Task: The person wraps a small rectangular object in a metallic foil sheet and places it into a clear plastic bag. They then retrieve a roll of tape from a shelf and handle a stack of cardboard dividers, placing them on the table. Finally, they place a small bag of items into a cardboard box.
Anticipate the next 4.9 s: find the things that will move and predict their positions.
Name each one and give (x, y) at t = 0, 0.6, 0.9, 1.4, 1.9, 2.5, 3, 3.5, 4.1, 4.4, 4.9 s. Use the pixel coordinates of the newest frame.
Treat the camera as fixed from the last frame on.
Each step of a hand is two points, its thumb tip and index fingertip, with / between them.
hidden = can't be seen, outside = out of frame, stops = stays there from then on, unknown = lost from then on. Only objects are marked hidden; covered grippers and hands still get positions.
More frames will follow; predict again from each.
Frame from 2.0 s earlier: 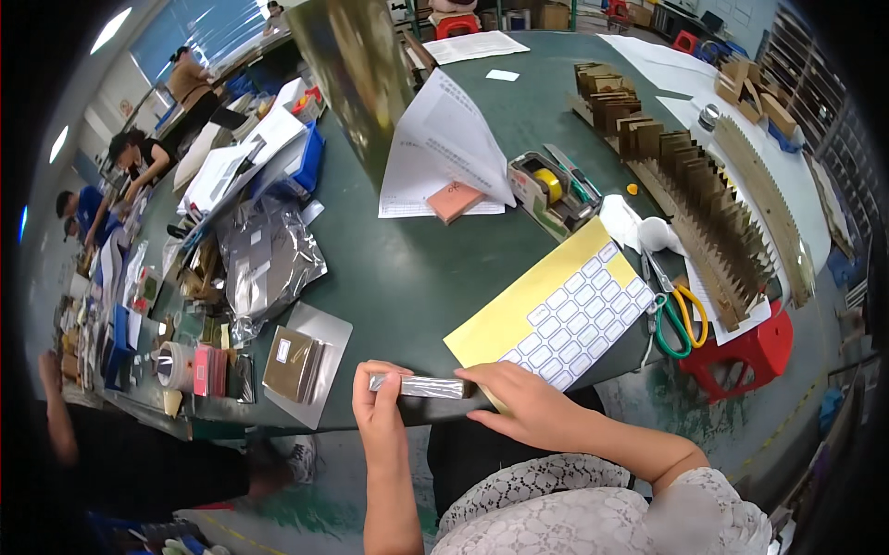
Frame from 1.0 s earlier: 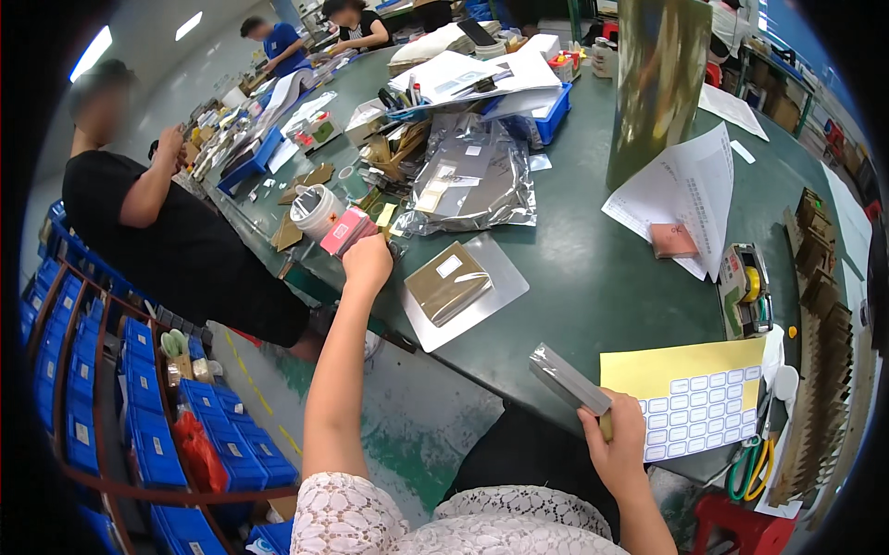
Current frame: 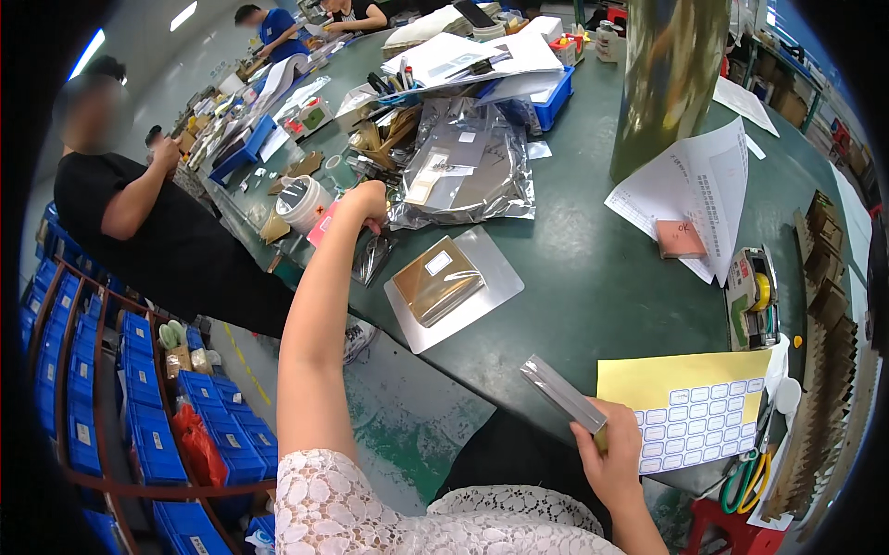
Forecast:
left hand: (377, 221)/(375, 221) (385, 214)/(380, 214) (382, 211)/(380, 216) (386, 206)/(386, 212) (380, 205)/(389, 199) (386, 211)/(398, 196) (389, 221)/(397, 205) (390, 211)/(401, 198) (400, 214)/(395, 199) (400, 214)/(394, 197) (396, 223)/(392, 209)

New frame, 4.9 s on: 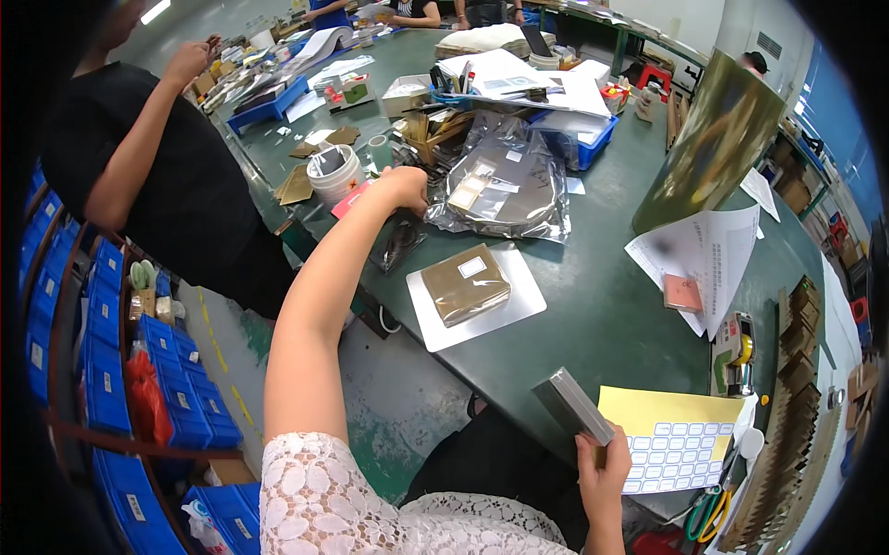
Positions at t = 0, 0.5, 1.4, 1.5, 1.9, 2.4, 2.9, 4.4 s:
stack of gold metallic plates: (575, 408) (575, 408) (573, 405) (573, 406) (575, 406) (585, 419) (586, 408) (585, 427)
small clear plastic bag: (568, 401) (568, 401) (567, 398) (567, 398) (569, 399) (583, 414) (581, 402) (583, 424)
triangular gold piece: hidden hidden hidden hidden hidden (569, 406) (594, 388) (593, 475)
left hand: (418, 218)/(416, 204) (416, 221)/(417, 202) (415, 216)/(424, 202) (415, 216)/(423, 201) (411, 187)/(420, 177) (587, 382)/(583, 381) (583, 370)/(594, 361) (574, 422)/(573, 410)
right hand: (578, 442)/(592, 429) (579, 441)/(592, 429) (581, 439)/(593, 428) (582, 437)/(593, 427) (575, 441)/(589, 425) (575, 444)/(591, 412) (585, 405)/(597, 395) (599, 467)/(608, 450)

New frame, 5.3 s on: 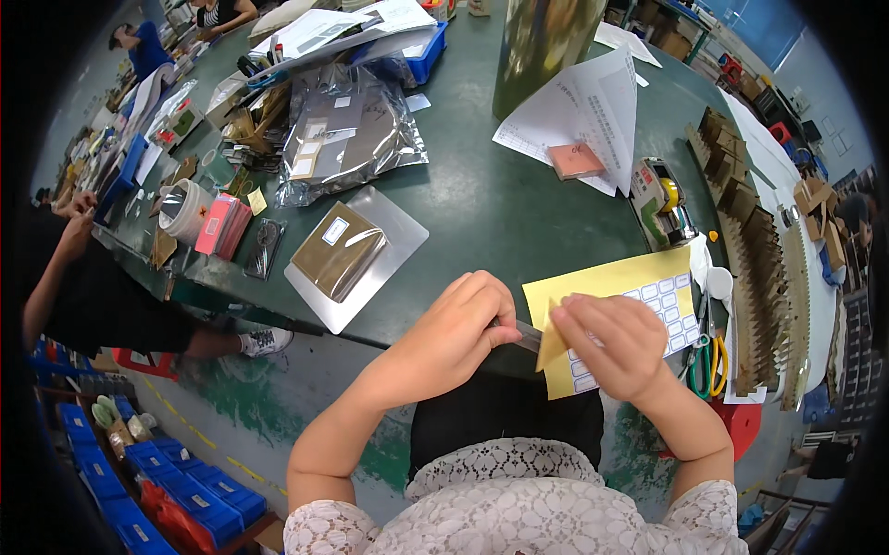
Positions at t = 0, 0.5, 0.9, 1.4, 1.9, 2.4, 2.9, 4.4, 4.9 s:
stack of gold metallic plates: (520, 343) (520, 339) (504, 328) (504, 328) (504, 323) (504, 320) (504, 318) (480, 322) (477, 323)
small clear plastic bag: (517, 341) (516, 338) (490, 321) (492, 323) (494, 321) (492, 317) (493, 316) (476, 319) (466, 324)
triangular gold piece: (550, 341) (552, 265) (552, 267) (552, 267) (552, 267) (552, 267) (552, 267) (545, 270) (487, 275)
left hand: (511, 333)/(501, 325) (503, 337)/(495, 330) (413, 246)/(421, 257) (445, 301)/(441, 297) (447, 293)/(442, 311) (468, 356)/(496, 335) (482, 357)/(502, 333) (468, 312)/(455, 307) (452, 308)/(449, 313)
right hand: (579, 326)/(570, 308) (543, 351)/(553, 291) (525, 354)/(525, 321) (527, 354)/(527, 321) (527, 350)/(526, 318) (526, 346)/(527, 316) (525, 342)/(527, 314) (552, 277)/(555, 266) (501, 269)/(505, 278)

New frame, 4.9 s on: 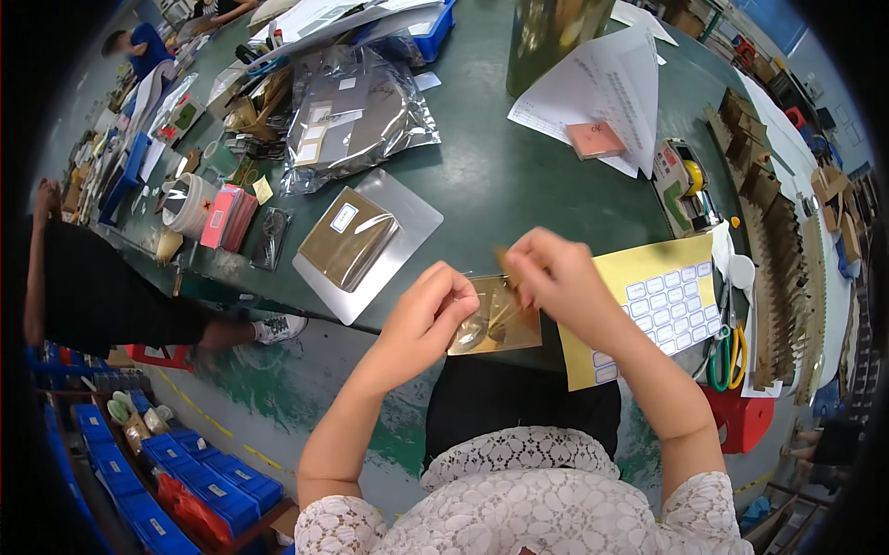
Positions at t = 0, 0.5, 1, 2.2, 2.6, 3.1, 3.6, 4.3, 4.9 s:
stack of gold metallic plates: (496, 314) (482, 313) (485, 333) (550, 329) (569, 317) (557, 229) (381, 233) (329, 241) (337, 221)
small clear plastic bag: (483, 315) (448, 321) (461, 369) (538, 353) (512, 352) (537, 407) (509, 387) (509, 401) (445, 361)
triangular gold piece: (506, 264) (568, 218) stops
left hand: (469, 299)/(466, 303) (415, 330)/(417, 332) (414, 346)/(415, 342) (528, 380)/(522, 376) (489, 385)/(484, 391) (497, 422)/(497, 418) (475, 405)/(482, 397) (458, 412)/(473, 397) (447, 324)/(479, 306)
right hand: (521, 257)/(524, 266) (481, 371)/(457, 285) (484, 381)/(461, 278) (537, 390)/(554, 293) (563, 333)/(592, 258) (520, 270)/(533, 174) (366, 275)/(312, 201) (321, 292)/(279, 231) (463, 394)/(459, 363)

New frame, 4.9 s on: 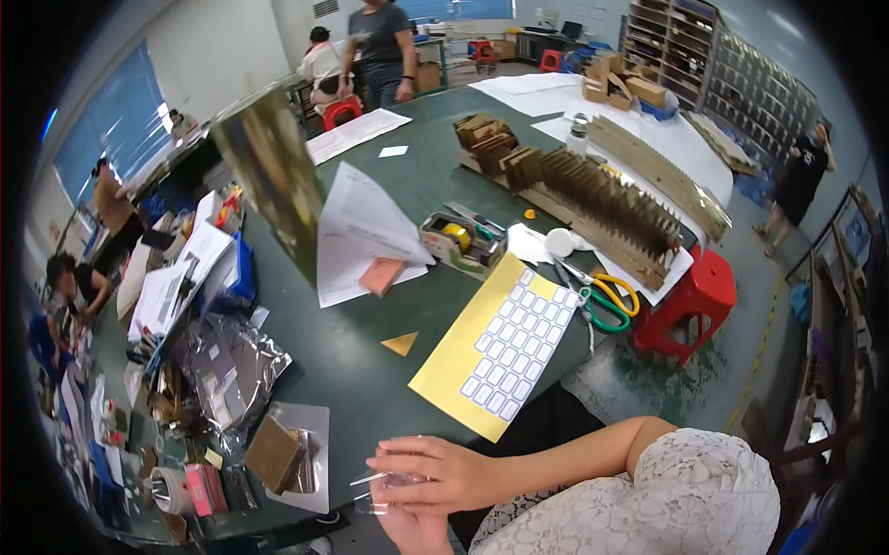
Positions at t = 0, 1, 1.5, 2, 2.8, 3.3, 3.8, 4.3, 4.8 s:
left hand: (372, 471)/(381, 447) (539, 361)/(532, 351) (435, 345)/(440, 391) (394, 414)/(397, 439) (394, 402)/(398, 419) (345, 466)/(370, 461) outside outside outside
right hand: (414, 504)/(384, 488) (543, 392)/(541, 351) (552, 418)/(546, 410) (544, 424)/(546, 421) (514, 440)/(511, 442) (456, 468)/(432, 470) (419, 455)/(390, 440) (427, 511)/(414, 499) (424, 500)/(418, 501)

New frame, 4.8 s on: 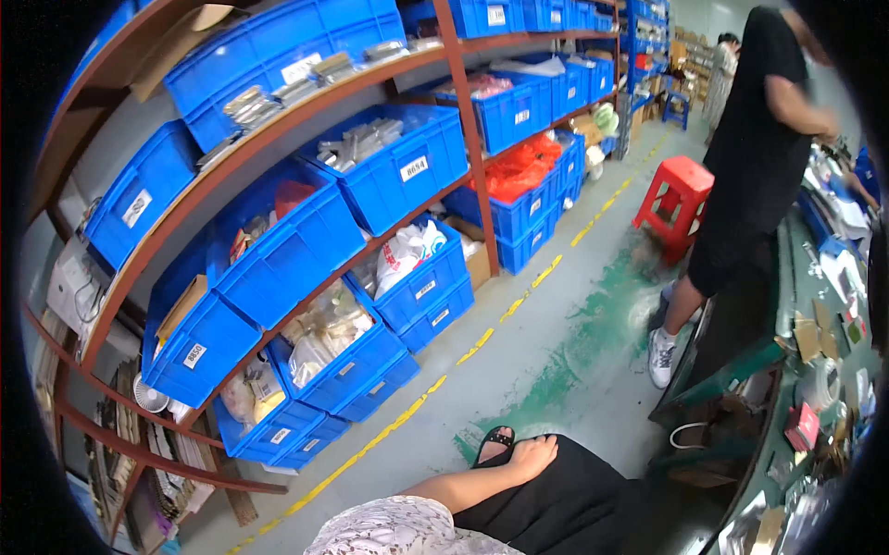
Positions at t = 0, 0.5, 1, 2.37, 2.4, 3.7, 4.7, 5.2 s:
roll of yellowish packing tape: hidden hidden (159, 353) (159, 353) (159, 353) (165, 354) (231, 463) (228, 475)
left hand: (554, 448)/(548, 444) (534, 451)/(532, 450) (428, 471)/(434, 479) (444, 531)/(460, 538) (445, 530)/(461, 538) (345, 499)/(358, 500) (252, 490)/(265, 477) (251, 494)/(264, 489)
right hand: outside (671, 498)/(672, 492) (665, 454)/(663, 449) (206, 324)/(206, 326) (209, 321)/(210, 321) (181, 336)/(185, 340) (203, 320)/(209, 319) (218, 338)/(214, 333)

